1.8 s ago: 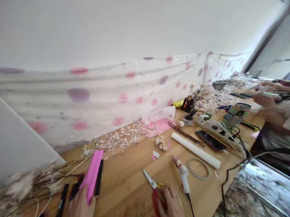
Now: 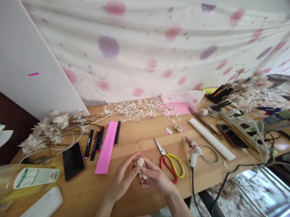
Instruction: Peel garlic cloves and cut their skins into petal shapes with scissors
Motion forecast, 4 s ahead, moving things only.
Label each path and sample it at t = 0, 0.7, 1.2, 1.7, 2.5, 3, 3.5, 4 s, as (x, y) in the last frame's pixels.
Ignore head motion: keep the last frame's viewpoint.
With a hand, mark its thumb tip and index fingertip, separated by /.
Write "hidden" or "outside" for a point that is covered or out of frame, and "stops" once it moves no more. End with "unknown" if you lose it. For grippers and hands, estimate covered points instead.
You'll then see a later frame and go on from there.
garlic bulb: (141, 167) (141, 180) (139, 170) (140, 171) (141, 178) (141, 181) (143, 175) (146, 171)
small piece of garlic skin: hidden hidden hidden hidden hidden (132, 172) (130, 162) (128, 146)
left hand: (139, 165)/(141, 152) (139, 175)/(141, 174) (138, 175)/(139, 162) (132, 169)/(136, 163) (129, 176)/(134, 176) (130, 170)/(132, 172) (126, 157)/(131, 161) (138, 162)/(139, 152)
right hand: (141, 169)/(137, 163) (139, 180)/(136, 174) (137, 174)/(135, 167) (138, 174)/(137, 167) (139, 185)/(136, 175) (138, 187)/(136, 178) (139, 179)/(138, 171) (143, 174)/(139, 168)

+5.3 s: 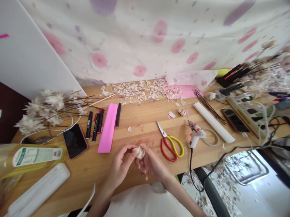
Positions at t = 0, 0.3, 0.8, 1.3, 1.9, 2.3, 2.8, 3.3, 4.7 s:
garlic bulb: (140, 153) (140, 157) (141, 161) (140, 156) (140, 157) (139, 155) (127, 139) (120, 140) (120, 140)
garlic clove: hidden hidden hidden hidden hidden hidden (148, 149) (143, 147) (137, 144)
red and yellow scissors: (165, 136) (165, 136) (165, 136) (165, 136) (165, 136) (165, 136) (165, 136) (165, 136) (154, 156)
left hand: (136, 150)/(138, 150) (133, 153)/(140, 146) (136, 162)/(142, 151) (132, 154)/(141, 149) (144, 158)/(142, 145) (139, 154)/(139, 146) (131, 138)/(131, 131) (144, 149)/(144, 146) (137, 144)/(134, 142)
right hand: (141, 143)/(134, 154) (142, 145)/(135, 156) (144, 148)/(138, 163) (148, 148)/(134, 145) (143, 148)/(135, 148) (142, 147)/(136, 147) (147, 149)/(142, 149) (142, 154)/(142, 139) (142, 177)/(153, 153)

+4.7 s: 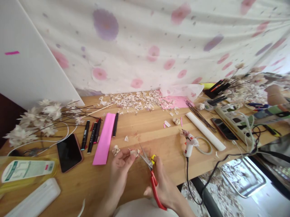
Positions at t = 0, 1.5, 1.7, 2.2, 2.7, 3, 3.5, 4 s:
garlic clove: (135, 153) (136, 151) (137, 151) (135, 150) (134, 150) (135, 150) (139, 154) (140, 158)
red and yellow scissors: (151, 166) (146, 162) (147, 163) (155, 160) (163, 148) stops
left hand: (134, 153)/(131, 152) (138, 150)/(137, 150) (139, 151)/(139, 149) (134, 150)/(133, 146) (133, 149)/(133, 145) (135, 149)/(134, 146) (139, 152)/(139, 150) (139, 155)/(140, 153)
right hand: (140, 188)/(150, 162) (138, 173)/(146, 172) (139, 173)/(148, 173) (150, 166)/(156, 171) (164, 158)/(167, 153) (166, 155)/(166, 152) (140, 156)/(138, 159) (142, 160)/(141, 166)

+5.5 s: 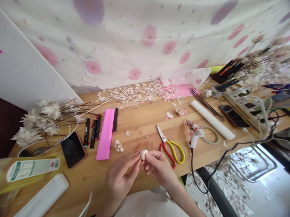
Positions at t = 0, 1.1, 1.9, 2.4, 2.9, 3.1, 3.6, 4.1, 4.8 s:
garlic clove: (144, 154) (140, 154) (158, 152) (172, 145) (160, 149) (151, 153) (139, 155) (137, 158) (140, 161)
left hand: (137, 160)/(141, 157) (132, 156)/(135, 159) (139, 153)/(137, 154) (151, 144)/(156, 139) (152, 154)/(154, 145) (151, 156)/(153, 149) (139, 157)/(142, 154) (135, 161)/(138, 158) (141, 161)/(140, 158)
right hand: (145, 155)/(140, 158) (141, 155)/(138, 159) (158, 149)/(161, 153) (174, 144)/(171, 142) (162, 147)/(159, 146) (154, 151)/(154, 150) (143, 153)/(139, 156) (143, 161)/(137, 162) (144, 162)/(145, 170)

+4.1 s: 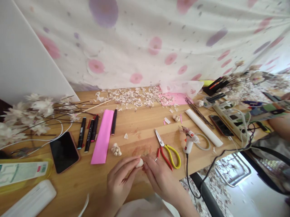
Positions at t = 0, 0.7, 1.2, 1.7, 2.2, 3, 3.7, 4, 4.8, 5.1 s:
garlic clove: (140, 163) (141, 165) (143, 168) (143, 165) (137, 163) (145, 171) (146, 170) (148, 167) (141, 159) (139, 166)
left hand: (137, 165)/(142, 162) (142, 165)/(140, 163) (146, 168)/(142, 167) (142, 165)/(139, 163) (137, 164)/(133, 158) (139, 174)/(144, 175) (139, 173)/(149, 168) (142, 169)/(150, 165) (139, 159)/(143, 156) (141, 164)/(139, 162)
right hand: (144, 166)/(138, 167) (146, 167)/(146, 175) (149, 170)/(149, 180) (155, 165)/(150, 166) (166, 147)/(158, 144) (153, 171)/(147, 171) (155, 175)/(149, 178) (154, 171)/(149, 173) (145, 161)/(143, 165) (162, 141)/(161, 147)

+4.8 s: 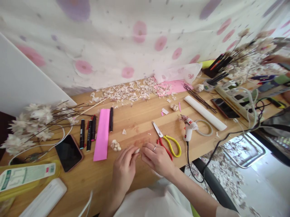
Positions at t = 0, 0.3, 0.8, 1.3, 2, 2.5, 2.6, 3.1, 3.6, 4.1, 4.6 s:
garlic clove: (137, 151) (135, 159) (129, 153) (126, 153) (125, 154) (127, 156) (129, 157) (132, 162) (132, 163) (135, 161) (135, 162)
left hand: (135, 152)/(139, 148) (136, 157)/(135, 155) (128, 153)/(128, 150) (126, 151)/(129, 146) (126, 154)/(123, 152) (128, 159)/(127, 151) (131, 163)/(128, 153) (136, 171)/(131, 160) (136, 170)/(133, 160) (143, 165)/(138, 156) (137, 166)/(139, 158)
right hand: (140, 153)/(139, 157) (158, 132)/(157, 138) (153, 138)/(147, 134) (143, 138)/(141, 135) unknown

